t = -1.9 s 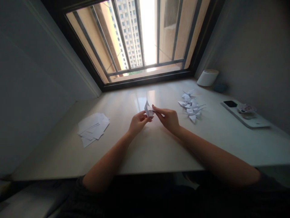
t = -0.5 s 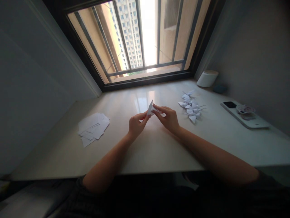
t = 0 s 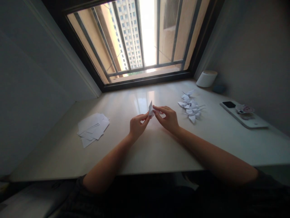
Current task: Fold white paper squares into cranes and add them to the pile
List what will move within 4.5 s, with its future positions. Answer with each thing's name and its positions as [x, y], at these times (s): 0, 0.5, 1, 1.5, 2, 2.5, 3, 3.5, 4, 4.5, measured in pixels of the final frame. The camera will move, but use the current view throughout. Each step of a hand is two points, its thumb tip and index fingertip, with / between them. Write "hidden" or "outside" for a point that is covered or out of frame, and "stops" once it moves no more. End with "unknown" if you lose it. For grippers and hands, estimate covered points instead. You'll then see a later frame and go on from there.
partly folded white paper crane: [151, 110] [150, 110] [147, 112] [147, 114] [148, 115] [148, 115] [148, 115] [146, 112] [148, 113] [151, 113]
left hand: [151, 117]/[152, 113] [150, 117]/[151, 113] [149, 115]/[145, 106] [146, 114]/[146, 108] [148, 115]/[147, 108] [145, 115]/[147, 110] [145, 115]/[147, 110] [144, 113]/[142, 106] [147, 116]/[148, 109] [149, 118]/[149, 110]
right hand: [155, 112]/[152, 107] [153, 113]/[151, 107] [152, 116]/[148, 111] [152, 114]/[151, 110] [152, 114]/[151, 110] [152, 115]/[150, 113] [153, 114]/[151, 111] [154, 113]/[151, 107] [149, 118]/[149, 109] [151, 115]/[150, 110]

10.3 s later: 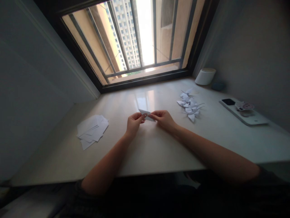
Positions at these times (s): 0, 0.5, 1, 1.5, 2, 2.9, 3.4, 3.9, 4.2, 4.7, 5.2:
partly folded white paper crane: [147, 115] [147, 116] [147, 117] [146, 117] [144, 117] [145, 116] [145, 118] [143, 117] [147, 114] [142, 115] [140, 114]
left hand: [146, 114]/[146, 116] [148, 115]/[148, 117] [146, 114]/[147, 116] [141, 110]/[143, 111] [138, 110]/[141, 112] [142, 111]/[144, 117] [145, 112]/[146, 116] [140, 109]/[144, 114] [142, 110]/[144, 113] [144, 111]/[145, 115] [140, 110]/[142, 112]
right hand: [149, 115]/[149, 118] [148, 117]/[148, 121] [148, 119]/[148, 123] [147, 119]/[147, 122] [147, 120]/[146, 122] [146, 118]/[146, 122] [145, 119]/[144, 122] [145, 120]/[144, 123] [148, 116]/[148, 119] [145, 120]/[146, 124] [145, 120]/[145, 123]

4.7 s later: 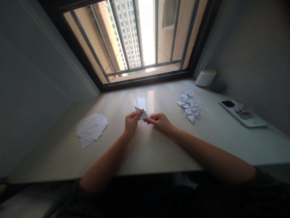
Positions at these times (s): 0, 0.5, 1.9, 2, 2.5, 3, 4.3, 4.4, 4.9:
partly folded white paper crane: [142, 114] [140, 114] [145, 114] [145, 114] [145, 114] [146, 111] [148, 111] stops
left hand: [143, 111]/[145, 115] [140, 109]/[142, 112] [147, 114]/[147, 116] [147, 115]/[148, 117] [148, 115]/[148, 118] [147, 115]/[145, 108] [148, 115]/[147, 110] stops
right hand: [145, 120]/[146, 123] [145, 120]/[144, 123] [150, 113]/[149, 112] [150, 113]/[149, 111] [149, 115]/[146, 111] [150, 115]/[149, 108] stops

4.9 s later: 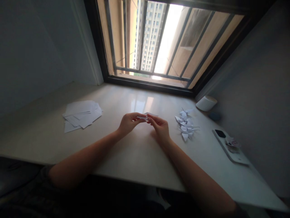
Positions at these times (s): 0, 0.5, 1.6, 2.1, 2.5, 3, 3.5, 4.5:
left hand: [146, 120]/[146, 116] [147, 120]/[147, 117] [145, 118]/[144, 115] [146, 119]/[145, 116] [145, 118]/[144, 115] [145, 118]/[145, 115] [145, 116]/[144, 111] [145, 117]/[144, 112]
right hand: [148, 119]/[147, 115] [150, 117]/[149, 118] [150, 117]/[150, 116] [150, 118]/[150, 117] [150, 118]/[150, 116] [151, 117]/[151, 115] [151, 118]/[151, 114] [152, 117]/[153, 115]

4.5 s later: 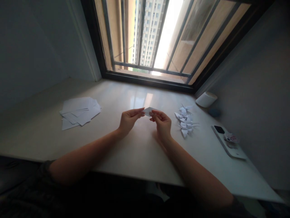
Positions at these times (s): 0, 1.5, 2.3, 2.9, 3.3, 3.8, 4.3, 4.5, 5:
left hand: [145, 113]/[144, 108] [148, 117]/[146, 113] [147, 117]/[147, 111] [148, 119]/[147, 107] [147, 117]/[145, 113] [147, 117]/[145, 112] [148, 119]/[146, 112] [147, 116]/[147, 114] [144, 112]/[142, 112]
right hand: [152, 114]/[153, 112] [150, 115]/[150, 113] [151, 114]/[152, 111] [155, 112]/[155, 110] [150, 114]/[153, 111] [150, 115]/[158, 118] [153, 114]/[157, 115] [153, 114]/[156, 111] [147, 117]/[152, 110]

